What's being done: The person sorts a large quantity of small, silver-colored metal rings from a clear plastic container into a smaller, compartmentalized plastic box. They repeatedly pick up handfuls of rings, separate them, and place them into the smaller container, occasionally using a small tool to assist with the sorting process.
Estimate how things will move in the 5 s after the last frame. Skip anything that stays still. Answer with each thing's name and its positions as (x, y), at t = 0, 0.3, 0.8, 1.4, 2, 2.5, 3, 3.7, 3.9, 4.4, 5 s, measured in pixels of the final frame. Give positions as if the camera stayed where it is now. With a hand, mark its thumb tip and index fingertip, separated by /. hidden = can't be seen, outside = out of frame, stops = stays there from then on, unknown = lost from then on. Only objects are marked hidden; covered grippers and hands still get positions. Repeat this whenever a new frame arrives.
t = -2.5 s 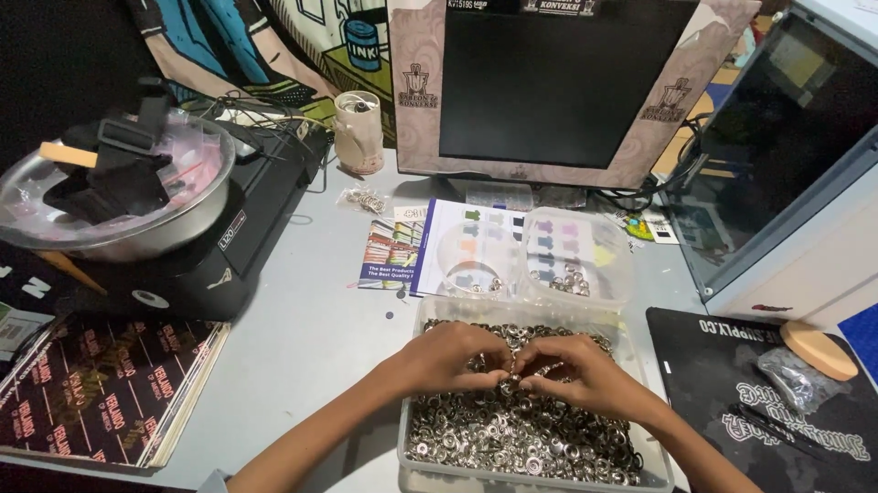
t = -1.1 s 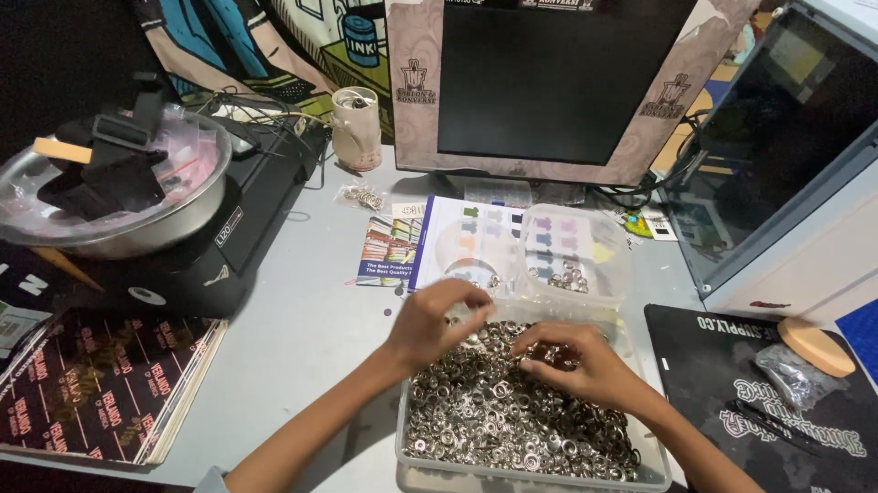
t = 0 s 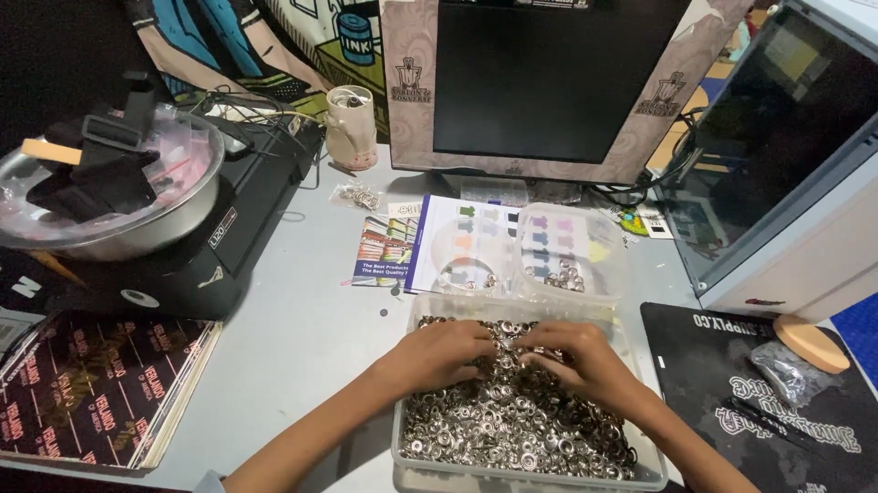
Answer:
small silver metal ring: (519, 352) (538, 320) hidden hidden hidden hidden hidden hidden hidden hidden hidden
left hand: (474, 378)/(485, 363) (470, 371)/(488, 357) (473, 371)/(488, 361) (476, 360)/(493, 355) (480, 364)/(498, 355) (472, 363)/(487, 359) (493, 383)/(505, 338) (487, 467)/(477, 384) (498, 455)/(494, 375) (487, 342)/(491, 329) (490, 335)/(493, 328)
right hand: (524, 359)/(509, 346) (537, 329)/(536, 309) (566, 309)/(575, 263) (530, 365)/(538, 361) (516, 389)/(511, 386) (553, 321)/(551, 314) (542, 353)/(537, 327) (523, 428)/(526, 397) (512, 425)/(496, 370) (528, 350)/(511, 326) (522, 383)/(530, 381)

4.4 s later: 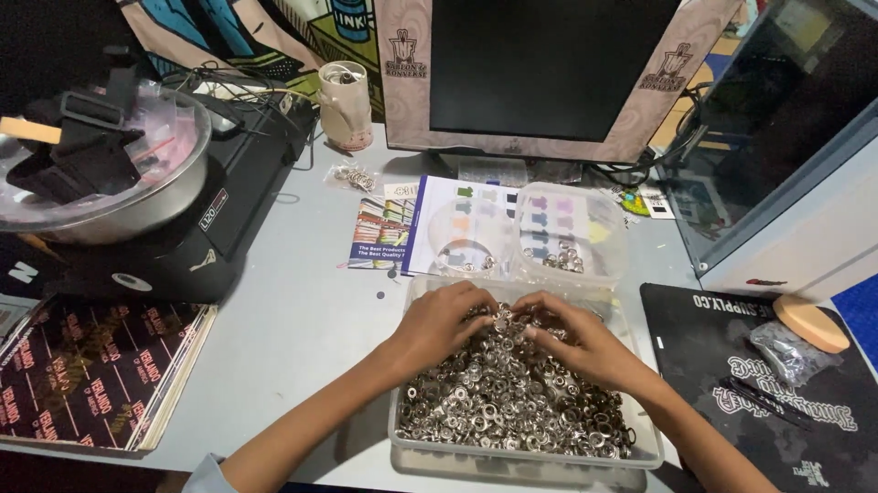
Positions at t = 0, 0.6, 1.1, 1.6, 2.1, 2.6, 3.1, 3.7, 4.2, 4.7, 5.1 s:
small silver metal ring: hidden hidden (518, 344) (539, 315) hidden hidden hidden hidden hidden hidden hidden
small silver metal ring: hidden hidden hidden hidden hidden hidden (534, 322) (517, 333) hidden hidden hidden
left hand: (484, 326)/(488, 312) (487, 318)/(490, 311) (488, 324)/(492, 315) (484, 334)/(486, 323) (480, 333)/(489, 325) (497, 377)/(512, 349) (469, 330)/(483, 316) (506, 341)/(509, 335) (507, 351)/(511, 342) (503, 367)/(507, 339) (490, 405)/(495, 364)
right hand: (526, 333)/(508, 309) (519, 365)/(527, 363) (521, 351)/(512, 346) (548, 319)/(539, 315) (549, 311)/(548, 291) (533, 360)/(529, 355) (538, 328)/(531, 321) (530, 346)/(513, 332) (546, 312)/(536, 290) (531, 346)/(521, 331) (520, 403)/(513, 379)

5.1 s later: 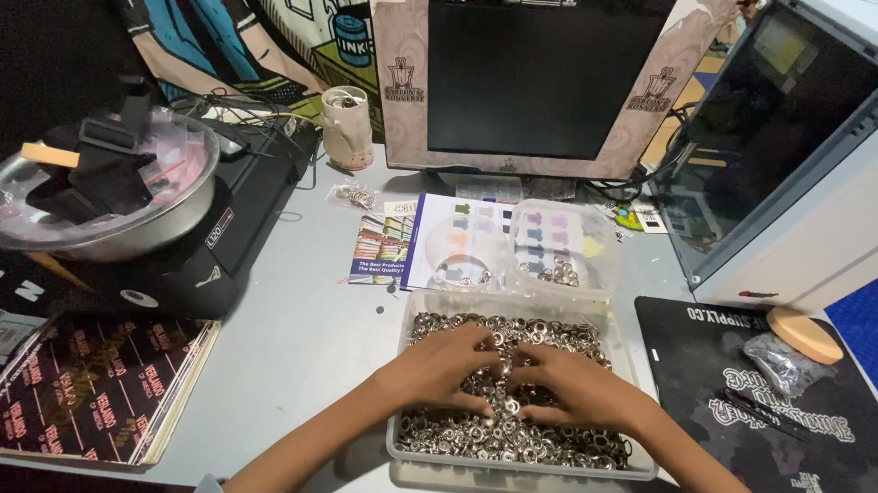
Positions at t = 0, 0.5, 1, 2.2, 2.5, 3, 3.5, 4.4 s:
left hand: (487, 416)/(492, 375) (476, 343)/(471, 332) (472, 339)/(478, 340) (472, 363)/(489, 350) (483, 399)/(492, 368) (471, 371)/(472, 360) (480, 356)/(497, 343) (481, 382)/(495, 369)
right hand: (517, 413)/(511, 390) (532, 352)/(529, 342) (536, 355)/(523, 350) (541, 330)/(538, 321) (521, 453)/(494, 427) (544, 345)/(543, 337) (539, 336)/(533, 324) (534, 347)/(529, 345)

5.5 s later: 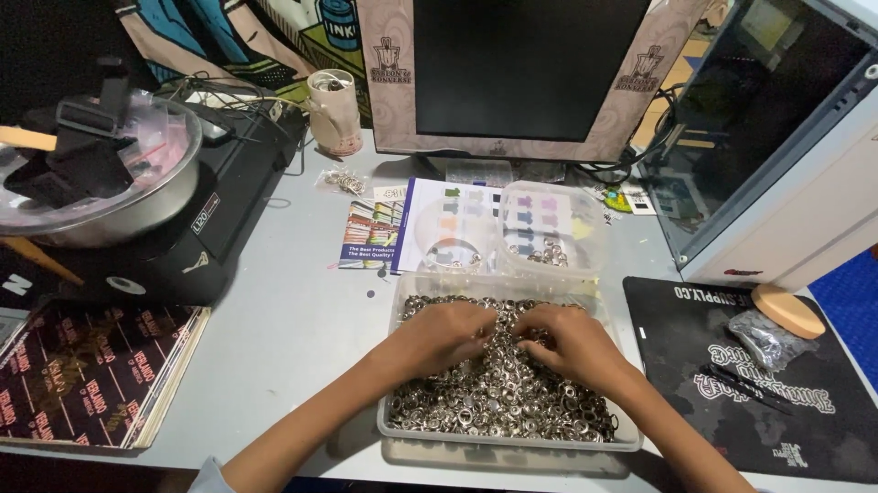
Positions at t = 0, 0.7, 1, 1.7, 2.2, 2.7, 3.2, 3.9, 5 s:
small silver metal ring: hidden hidden (511, 327) (506, 331) (486, 305) hidden hidden hidden hidden
left hand: (477, 345)/(483, 335) (471, 294)/(482, 262) (494, 341)/(507, 327) (489, 344)/(496, 331) (479, 308)/(488, 303) (462, 289)/(465, 246) (485, 329)/(500, 316) (493, 369)/(501, 350) (457, 300)/(486, 299)
right hand: (524, 344)/(517, 338) (524, 355)/(516, 347) (519, 343)/(510, 338) (523, 349)/(511, 340) (526, 338)/(515, 327) (537, 328)/(532, 319) (544, 340)/(535, 330) (508, 371)/(496, 365) (491, 392)/(478, 382)

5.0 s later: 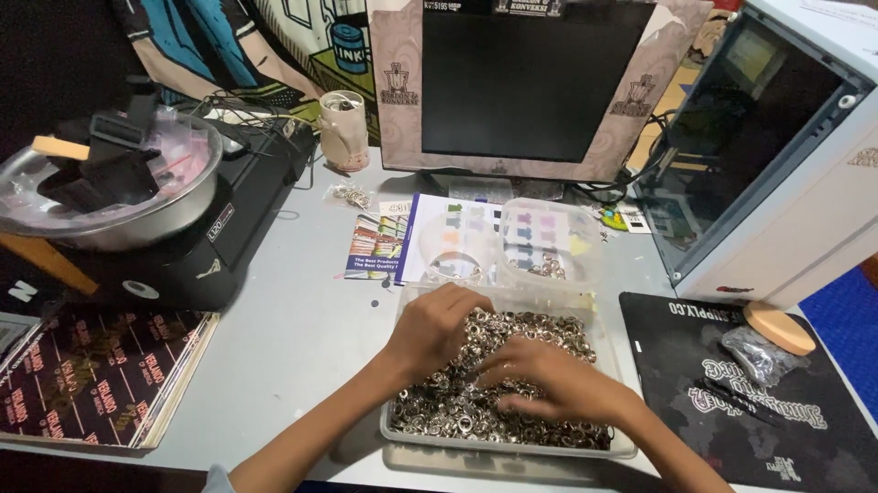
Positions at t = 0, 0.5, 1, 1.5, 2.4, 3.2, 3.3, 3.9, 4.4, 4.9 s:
small silver metal ring: hidden hidden hidden (497, 349) (549, 297) hidden hidden hidden hidden hidden
left hand: (461, 308)/(488, 307) (466, 325)/(495, 330) (472, 369)/(488, 363) (479, 363)/(489, 355) (469, 361)/(485, 349) (474, 374)/(476, 361) (469, 372)/(472, 365) (476, 358)/(488, 350) (477, 353)/(496, 342) (481, 348)/(501, 331)
right hand: (493, 395)/(479, 387) (536, 387)/(527, 393) (527, 354)/(511, 340) (515, 365)/(500, 354) (551, 306)/(547, 300) (523, 366)/(516, 342) (525, 375)/(513, 358) (517, 353)/(511, 335) (522, 335)/(510, 318) (523, 343)/(515, 338)

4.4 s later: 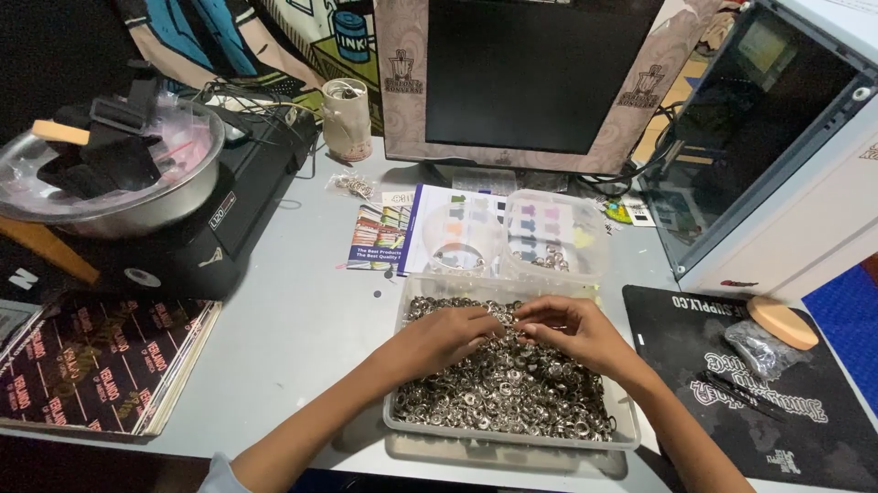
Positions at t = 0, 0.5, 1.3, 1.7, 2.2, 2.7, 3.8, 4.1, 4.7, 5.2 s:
small silver metal ring: hidden hidden hidden hidden hidden hidden (493, 315) (459, 269) hidden hidden
left hand: (479, 344)/(499, 334) (483, 339)/(503, 323) (476, 340)/(499, 329) (477, 341)/(501, 331) (480, 343)/(501, 332) (481, 344)/(499, 333) (487, 326)/(489, 318) (457, 274)/(455, 272) (477, 299)/(482, 288) (493, 349)/(501, 339)
right hand: (525, 327)/(513, 310) (525, 335)/(518, 330) (539, 308)/(538, 261) (541, 312)/(537, 300) (539, 354)/(529, 348) (530, 338)/(523, 333) (517, 349)/(517, 339) (524, 348)/(520, 342) (528, 361)/(511, 352) (525, 352)/(516, 350)

